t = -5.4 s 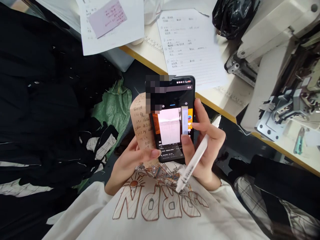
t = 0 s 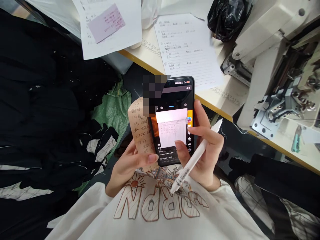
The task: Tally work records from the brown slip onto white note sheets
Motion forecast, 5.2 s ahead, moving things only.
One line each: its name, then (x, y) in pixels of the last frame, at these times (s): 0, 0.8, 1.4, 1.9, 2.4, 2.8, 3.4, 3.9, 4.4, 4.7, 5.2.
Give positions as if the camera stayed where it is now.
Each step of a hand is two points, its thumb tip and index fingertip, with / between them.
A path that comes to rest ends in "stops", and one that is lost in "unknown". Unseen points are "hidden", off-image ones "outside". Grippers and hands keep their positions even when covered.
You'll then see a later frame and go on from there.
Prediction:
black smartphone: (172, 121) (172, 121) (171, 121) (170, 125) (168, 128) (165, 132) (165, 133) (167, 127) (160, 126) (163, 126) (166, 127)
white pen: (197, 155) (197, 157) (196, 156) (185, 148) (180, 136) (179, 134) (178, 138) (178, 132) (174, 132) (177, 134) (180, 133)
brown paper slip: hidden (140, 130) (139, 129) (150, 114) (155, 117) (149, 118) (149, 117) (150, 116) (156, 116) (161, 118) (168, 124)
right hand: (178, 144)/(188, 132) (180, 143)/(190, 132) (170, 147)/(188, 132) (171, 139)/(181, 125) (172, 131)/(177, 124) (171, 129)/(177, 122) (171, 133)/(176, 126) (172, 125)/(178, 120) (167, 125)/(171, 120) (170, 127)/(176, 121) (173, 127)/(178, 121)

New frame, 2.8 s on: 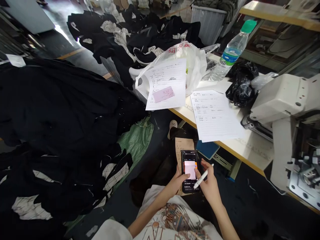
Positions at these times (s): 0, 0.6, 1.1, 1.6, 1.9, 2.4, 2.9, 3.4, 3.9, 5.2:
black smartphone: (190, 171) (190, 173) (192, 166) (186, 165) (187, 165) (190, 166) stops
white pen: (203, 177) (202, 181) (202, 174) (198, 174) (201, 176) (204, 176) (215, 182) (241, 176) (222, 144) (227, 138)
brown paper slip: (181, 156) (180, 155) (182, 154) (186, 155) (189, 157) (195, 164) stops
lined white note sheet: (214, 115) (214, 115) (214, 115) (214, 115) (214, 115) (214, 115) (217, 114) (221, 107) (220, 87) (223, 85)
left hand: (191, 174)/(187, 161) (188, 175)/(185, 164) (191, 170)/(188, 157) (182, 158)/(183, 160) (184, 156)/(181, 165) (185, 147)/(182, 153) (205, 134)/(208, 132) (210, 100)/(206, 104) (199, 77)/(205, 83) (200, 77)/(207, 79)
right hand: (196, 170)/(201, 163) (195, 174)/(199, 167) (197, 165)/(201, 160) (193, 164)/(196, 160) (195, 167)/(199, 162) (198, 168)/(201, 162) (208, 173)/(211, 167) (233, 156)/(228, 148) (215, 134)/(217, 128) (223, 129)/(222, 121)

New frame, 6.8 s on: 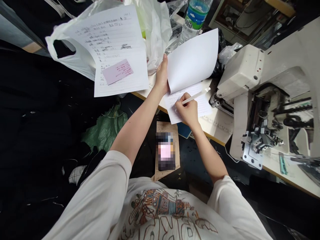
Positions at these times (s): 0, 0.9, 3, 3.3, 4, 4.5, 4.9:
white pen: (193, 97) (193, 97) (208, 93) (207, 95) (211, 95) (213, 135) (186, 97)
lined white note sheet: (193, 61) (193, 61) hidden hidden (191, 69) (200, 88) (200, 100)
right hand: (178, 103)/(182, 105) (179, 102)/(184, 105) (189, 100)/(194, 103) (190, 99)/(195, 102) (194, 96)/(197, 101) (204, 118)/(202, 112) (196, 88)/(191, 82)

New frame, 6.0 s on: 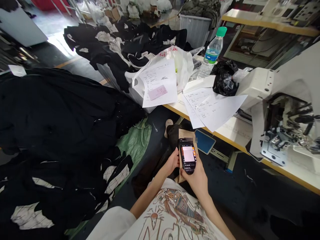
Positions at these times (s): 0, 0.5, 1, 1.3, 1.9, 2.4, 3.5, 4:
black smartphone: (188, 155) (179, 150) (149, 151) (137, 158) (126, 162) (120, 160) (113, 162) (138, 144)
brown paper slip: (188, 149) (186, 142) (163, 143) (150, 152) (138, 154) (132, 152) (128, 155) (149, 132)
small pink slip: (158, 92) (158, 92) (158, 92) (155, 93) (157, 93) (167, 77) (154, 81) (153, 91)
left hand: (179, 147)/(188, 153) (170, 150)/(177, 141) (138, 148)/(146, 144) (125, 158)/(132, 152) (111, 165)/(118, 156) (102, 165)/(111, 154) (93, 166)/(106, 157) (121, 145)/(129, 139)
right hand: (184, 168)/(195, 153) (174, 168)/(186, 151) (160, 149)/(163, 132) (164, 101)/(159, 89) (163, 85)/(160, 86) (174, 72)/(170, 74) (160, 80)/(155, 76) (145, 131)/(151, 111)

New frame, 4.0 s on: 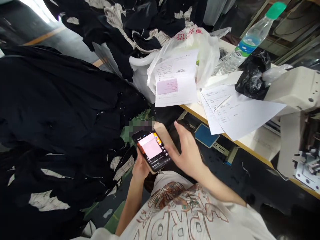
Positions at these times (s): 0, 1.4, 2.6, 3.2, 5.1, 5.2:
black smartphone: (151, 148) (219, 188) (215, 158) outside hidden hidden
brown paper slip: (163, 135) hidden (196, 148) (196, 150) (219, 62) (205, 54)
left hand: (137, 152)/(142, 143) (207, 184)/(208, 166) (208, 158)/(202, 142) (193, 149)/(191, 148) (159, 92)/(153, 90) (158, 90)/(155, 90)
right hand: (167, 143)/(174, 120) (214, 181)/(231, 156) (213, 179)/(234, 159) (314, 233)/outside (229, 49)/(222, 51) (214, 52)/(215, 52)

